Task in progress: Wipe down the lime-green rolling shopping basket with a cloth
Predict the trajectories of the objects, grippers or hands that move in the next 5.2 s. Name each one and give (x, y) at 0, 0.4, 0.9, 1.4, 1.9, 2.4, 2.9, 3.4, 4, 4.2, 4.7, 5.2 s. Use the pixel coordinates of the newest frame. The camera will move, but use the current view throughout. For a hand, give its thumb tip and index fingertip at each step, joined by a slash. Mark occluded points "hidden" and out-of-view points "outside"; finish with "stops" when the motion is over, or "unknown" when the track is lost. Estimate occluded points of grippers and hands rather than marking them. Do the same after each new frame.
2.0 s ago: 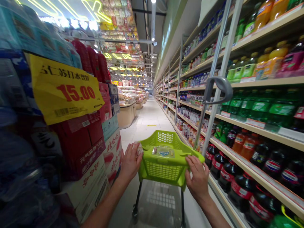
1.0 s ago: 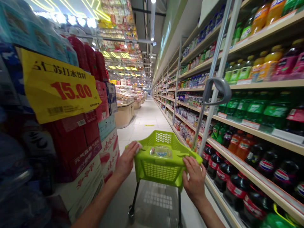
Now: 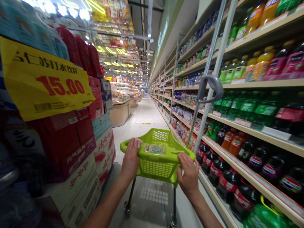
lime-green rolling shopping basket: (158, 155) (159, 156) (159, 155) (158, 156) (160, 155) (159, 158) (160, 157) stops
white cleaning cloth: (138, 143) (158, 148) (170, 151) (157, 148) (153, 148) (143, 144) (143, 144) (140, 143) (144, 143) (142, 142) (137, 144) (146, 144)
left hand: (139, 154)/(144, 142) (161, 158)/(168, 146) (166, 159)/(172, 150) (161, 160)/(167, 150) (149, 158)/(154, 146) (140, 153)/(146, 143) (142, 154)/(148, 143) (140, 153)/(146, 143) (138, 153)/(145, 143) (135, 153)/(143, 142) (134, 155)/(140, 143) (145, 155)/(151, 142)
right hand: (181, 166)/(178, 155) (192, 156)/(191, 146) (196, 160)/(197, 148) (189, 161)/(191, 148) (177, 159)/(173, 152) (176, 161)/(174, 155) (177, 162)/(174, 156) (180, 162)/(177, 155) (180, 163)/(177, 156) (179, 165)/(175, 157) (183, 166)/(179, 157) (179, 166)/(177, 157)

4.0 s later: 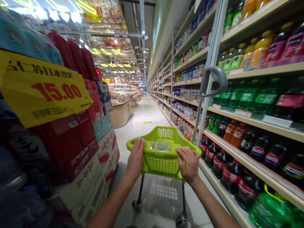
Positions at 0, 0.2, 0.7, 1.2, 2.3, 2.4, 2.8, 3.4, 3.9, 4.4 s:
white cleaning cloth: (143, 141) (141, 140) (136, 143) (144, 142) (147, 142) (157, 145) (158, 144) (154, 149) (200, 155) (198, 151)
left hand: (138, 151)/(144, 141) (135, 151)/(142, 140) (134, 153)/(139, 141) (145, 152)/(150, 140) (145, 152)/(152, 140) (158, 155)/(165, 144) (154, 158)/(157, 140) (146, 148)/(149, 144) (151, 149)/(152, 145) (154, 149)/(154, 145)
right hand: (179, 158)/(176, 151) (178, 159)/(174, 152) (182, 160)/(178, 152) (178, 161)/(176, 151) (180, 162)/(181, 148) (180, 162)/(181, 148) (181, 162)/(183, 147) (154, 159)/(155, 143) (202, 158)/(193, 150) (201, 155)/(193, 148)

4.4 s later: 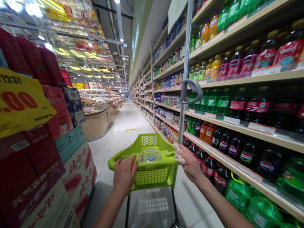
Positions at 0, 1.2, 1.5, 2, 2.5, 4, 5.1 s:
white cleaning cloth: (179, 155) (170, 161) (174, 157) (168, 160) (152, 171) (170, 157) (153, 169)
left hand: (136, 161)/(136, 157) (141, 162)/(140, 157) (142, 163)/(141, 157) (142, 163)/(142, 158) (143, 164)/(142, 158) (144, 169)/(141, 159) (148, 176)/(147, 163)
right hand: (182, 159)/(174, 153) (174, 165)/(168, 157) (173, 162)/(168, 155) (170, 166)/(164, 157) (160, 173)/(152, 164) (169, 165)/(163, 155) (159, 170)/(153, 162)

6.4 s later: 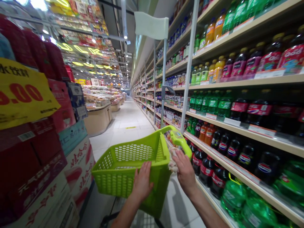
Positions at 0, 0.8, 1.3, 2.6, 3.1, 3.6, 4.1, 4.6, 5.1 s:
lime-green rolling shopping basket: (141, 166) (141, 166) (140, 171) (142, 176) (142, 176) (142, 174) (143, 175) (143, 174) (142, 178)
white cleaning cloth: (173, 160) (170, 164) (184, 155) (173, 206) (177, 199) (175, 196) (177, 199) (174, 183) (174, 197)
left hand: (149, 183)/(150, 162) (142, 183)/(143, 163) (138, 189)/(140, 167) (132, 198)/(135, 174) (134, 199)/(137, 174) (135, 196)/(137, 173) (136, 196)/(138, 173) (136, 196)/(138, 173) (134, 200)/(138, 176)
right hand: (176, 166)/(168, 158) (174, 167)/(167, 162) (184, 160)/(177, 154) (176, 202)/(168, 197) (184, 199)/(176, 191) (185, 199)/(175, 191) (184, 199)/(175, 192) (182, 185)/(174, 178) (180, 195)/(172, 191)

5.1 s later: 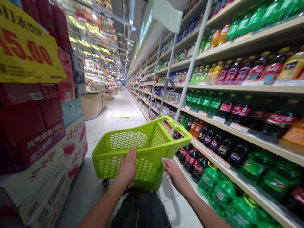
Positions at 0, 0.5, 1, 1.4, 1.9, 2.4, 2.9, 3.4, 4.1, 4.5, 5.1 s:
lime-green rolling shopping basket: (140, 152) (142, 153) (141, 152) (143, 153) (144, 152) (146, 150) (145, 150) (147, 150) (147, 149) stops
white cleaning cloth: (165, 167) (168, 167) (163, 147) (151, 154) (146, 153) (153, 149) (140, 151) (128, 156) (125, 152) (130, 151) (141, 151)
left hand: (132, 167)/(137, 150) (132, 168)/(137, 150) (132, 169)/(137, 151) (134, 171)/(138, 152) (139, 156)/(139, 147) (148, 154)/(151, 147) (131, 160)/(139, 150) (128, 159)/(128, 149) (116, 162)/(124, 150) (123, 160)/(129, 148) (134, 158)/(139, 147)
right hand: (170, 166)/(164, 163) (173, 167)/(168, 163) (169, 149)/(163, 144) (155, 154)/(149, 149) (152, 152)/(146, 144) (168, 148)/(166, 140) (164, 147)/(164, 143) (164, 147)/(164, 145) (165, 147)/(164, 145) (165, 147)/(164, 146) (167, 146)/(167, 145)

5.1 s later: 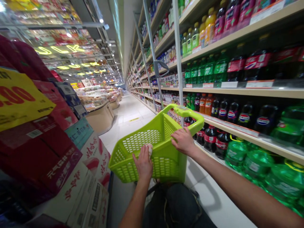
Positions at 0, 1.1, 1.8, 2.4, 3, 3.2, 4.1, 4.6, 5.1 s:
lime-green rolling shopping basket: (153, 146) (154, 146) (152, 146) (152, 147) (152, 149) (152, 149) (156, 150) (157, 151) (155, 149)
white cleaning cloth: (149, 150) (165, 141) (152, 149) (144, 153) (124, 158) (119, 160) (114, 164) (129, 157) (149, 150)
left hand: (145, 159)/(146, 147) (162, 149)/(163, 137) (149, 157)/(151, 145) (138, 162)/(140, 150) (121, 166)/(122, 155) (119, 168)/(120, 157) (113, 172)/(115, 161) (126, 167)/(128, 156) (144, 158)/(146, 147)
right hand: (173, 137)/(173, 136) (182, 130)/(179, 128) (180, 131)/(179, 131) (180, 131)/(179, 131) (181, 131)/(180, 131) (181, 131)/(180, 131) (182, 132)/(181, 131) (182, 132)/(181, 131) (176, 134)/(176, 133)

